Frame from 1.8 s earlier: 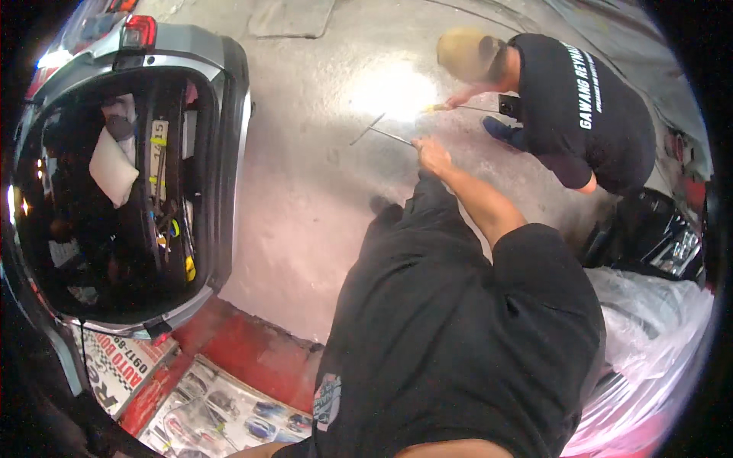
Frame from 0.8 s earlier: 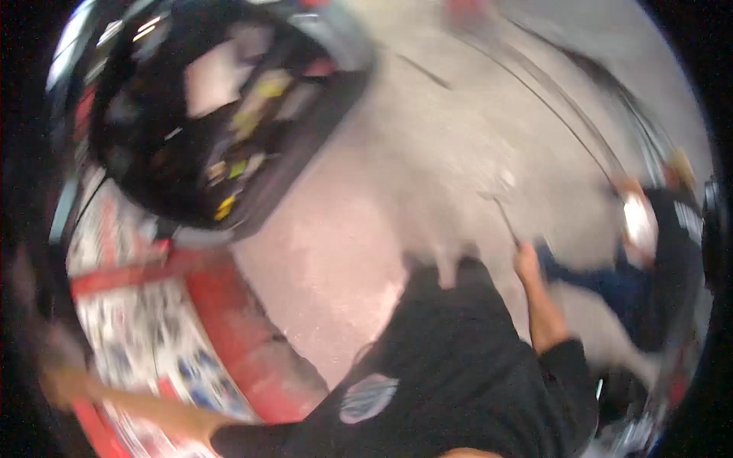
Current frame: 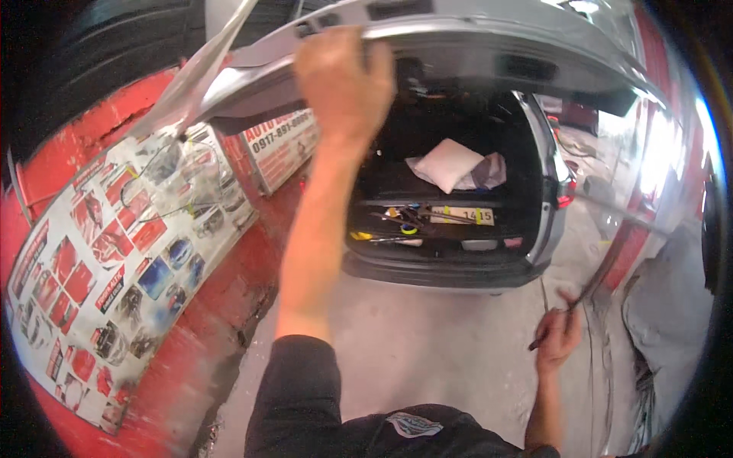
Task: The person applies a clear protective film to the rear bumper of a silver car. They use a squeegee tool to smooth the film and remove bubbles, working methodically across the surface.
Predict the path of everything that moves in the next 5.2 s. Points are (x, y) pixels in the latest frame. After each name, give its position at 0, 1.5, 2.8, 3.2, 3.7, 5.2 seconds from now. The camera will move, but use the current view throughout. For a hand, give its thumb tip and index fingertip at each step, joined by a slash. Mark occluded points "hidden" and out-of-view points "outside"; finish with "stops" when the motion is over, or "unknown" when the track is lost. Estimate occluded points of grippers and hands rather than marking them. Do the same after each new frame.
metal T-handle wrench: (598, 275) (476, 176) (327, 223) (322, 209) (324, 200) (317, 206)
silver car tailgate: (458, 40) (424, 207) (448, 194) (448, 194) (445, 194) hidden
left hand: (378, 49)/(357, 32) (316, 233)/(307, 194) (295, 257)/(300, 230) (293, 254)/(300, 229) (289, 251)/(299, 229) unknown
right hand: (556, 310)/(555, 291) (445, 227)/(442, 211) (344, 283)/(332, 243) (347, 272)/(325, 227) (350, 262)/(325, 217) (353, 261)/(321, 216)

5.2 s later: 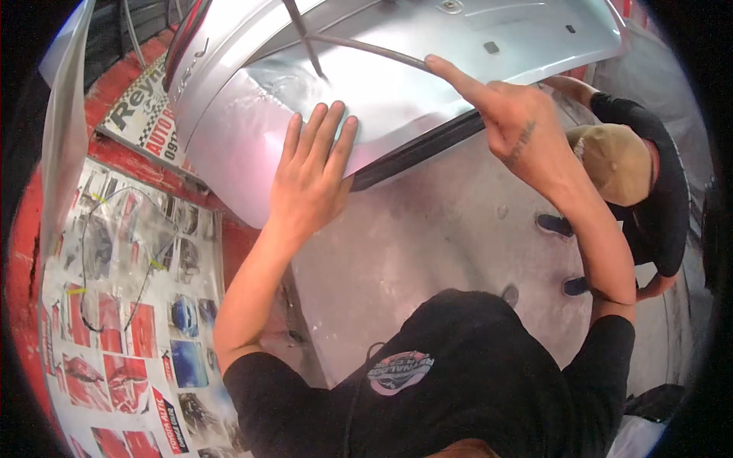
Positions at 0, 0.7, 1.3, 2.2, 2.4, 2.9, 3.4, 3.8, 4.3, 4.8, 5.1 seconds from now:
metal T-handle wrench: (395, 55) (393, 34) (383, 36) (406, 11) (387, 27) (389, 24) (382, 22) (415, 11) (433, 5) (435, 12) (448, 15)
silver car tailgate: hidden (423, 32) (430, 29) (431, 35) (431, 20) (434, 16) (436, 18) (437, 11) (427, 26) stops
right hand: (495, 104)/(432, 55) (491, 100)/(431, 49) (476, 89)/(414, 41) (492, 74)/(424, 23) (486, 72)/(420, 27) (488, 68)/(426, 25) (474, 58)/(415, 20) (462, 44)/(433, 21) (473, 39)/(446, 18) (471, 39)/(448, 16) (477, 40)/(452, 16)

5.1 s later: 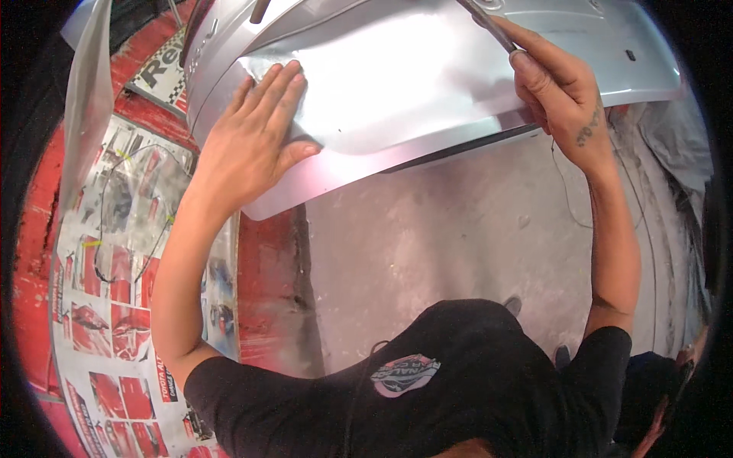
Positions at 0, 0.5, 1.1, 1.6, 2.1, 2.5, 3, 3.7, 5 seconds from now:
metal T-handle wrench: (486, 22) (476, 23) (465, 19) (457, 5) (442, 15) (334, 106) (372, 144) (363, 141) (398, 12)
silver car tailgate: (464, 34) (459, 36) (448, 38) (456, 30) (479, 19) (493, 13) (478, 21) (474, 22) (469, 17)
left hand: (320, 149)/(297, 72) (337, 140)/(297, 74) (313, 111)/(275, 67) (317, 121)/(289, 77) (421, 130)/(398, 74) (316, 91)/(354, 96) (307, 106)/(340, 118) (308, 103)/(342, 114) (422, 130)/(404, 74)
right hand: (516, 57)/(492, 23) (511, 64)/(485, 29) (507, 67)/(482, 31) (507, 61)/(480, 33) (503, 84)/(476, 50) (444, 139)/(420, 102) unknown

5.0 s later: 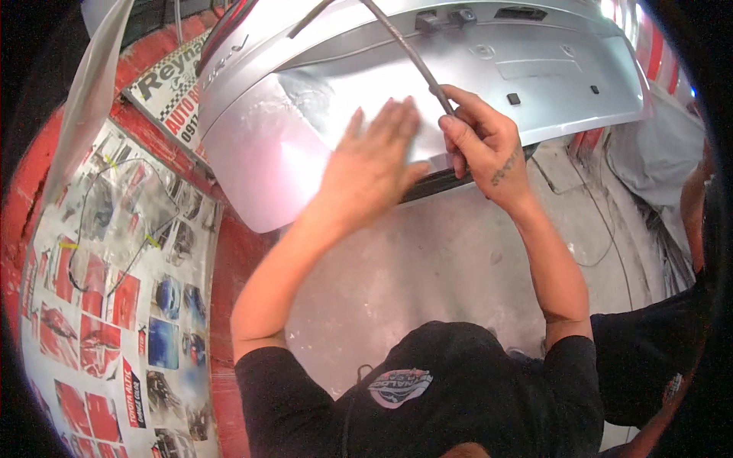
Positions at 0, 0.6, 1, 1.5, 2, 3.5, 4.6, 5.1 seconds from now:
metal T-handle wrench: (415, 57) (432, 73) (442, 75) (462, 59) (476, 53) (445, 67) (443, 60) (432, 64)
silver car tailgate: (470, 66) (461, 73) (462, 72) (418, 66) (400, 74) (444, 83) (441, 76) (457, 65)
left hand: (421, 160)/(408, 111) (321, 140)/(315, 98) (325, 133)/(321, 93) (392, 184)/(387, 136) (404, 184)/(394, 150) (358, 195)/(350, 154) (359, 197)/(347, 155) (350, 194)/(345, 152)
right hand: (446, 125)/(435, 98) (453, 122)/(441, 96) (459, 123)/(450, 90) (478, 111)/(476, 78) (498, 127)/(502, 89) (483, 138)/(452, 90) (481, 136)/(445, 81) (482, 142)/(449, 92)

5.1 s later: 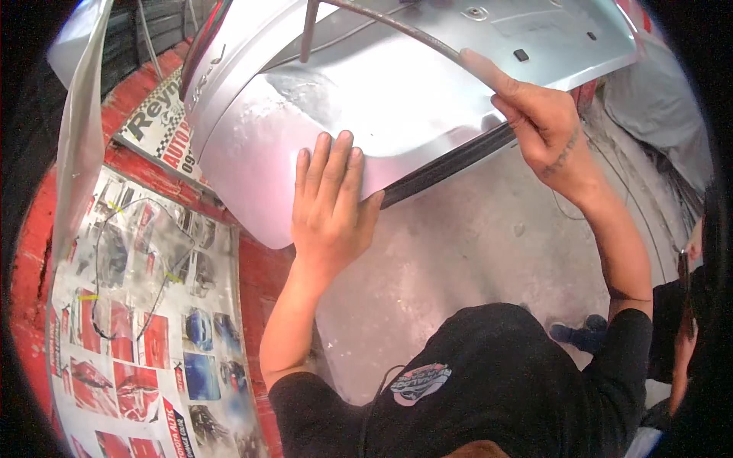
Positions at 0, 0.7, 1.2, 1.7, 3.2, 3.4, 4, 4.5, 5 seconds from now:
metal T-handle wrench: (429, 40) (403, 60) (407, 59) (426, 32) (397, 56) (390, 54) (388, 56) (395, 30) (390, 37)
left hand: (369, 193)/(357, 150) (367, 199)/(353, 157) (366, 195)/(353, 153) (365, 195)/(352, 153) (354, 198)/(342, 156) stops
right hand: (495, 112)/(455, 65) (493, 108)/(451, 72) (494, 102)/(450, 62) (497, 104)/(450, 56) (481, 105)/(449, 83) (481, 93)/(446, 70) (474, 99)/(433, 76) (480, 89)/(440, 65) (477, 84)/(450, 69)

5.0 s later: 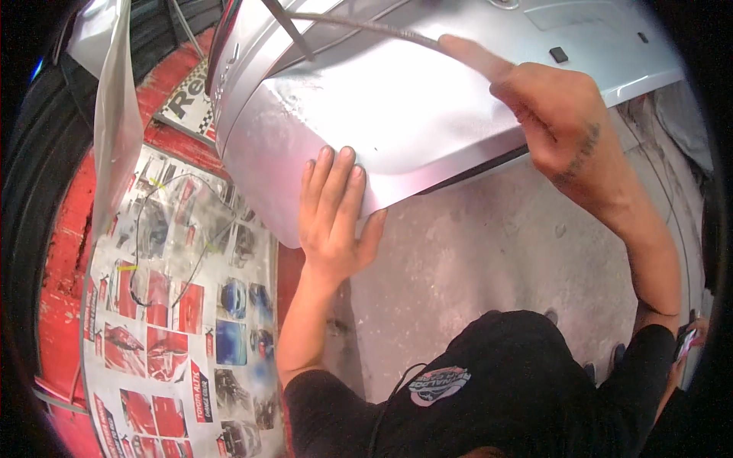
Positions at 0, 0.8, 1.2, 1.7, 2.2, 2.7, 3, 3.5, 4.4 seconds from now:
metal T-handle wrench: (407, 35) (416, 61) (418, 14) (400, 45) (424, 53) (438, 10) (421, 22) (422, 31) (439, 31)
silver car tailgate: (483, 29) (483, 27) (484, 16) (481, 24) (491, 25) (486, 12) (472, 24) (473, 28) (479, 28)
left hand: (378, 205)/(359, 164) (372, 203)/(357, 162) (373, 202)/(357, 162) (375, 205)/(356, 165) (380, 203)/(362, 162) (364, 187)/(345, 137) (312, 112)/(285, 79) (386, 168)/(347, 111) (373, 170)/(331, 109)
right hand: (510, 94)/(478, 75) (525, 110)/(471, 67) (512, 98)/(459, 63) (501, 96)/(474, 81) (534, 108)/(478, 66) (503, 68)/(464, 22) (508, 79)/(461, 27) (505, 83)/(455, 32) (510, 84)/(470, 38)

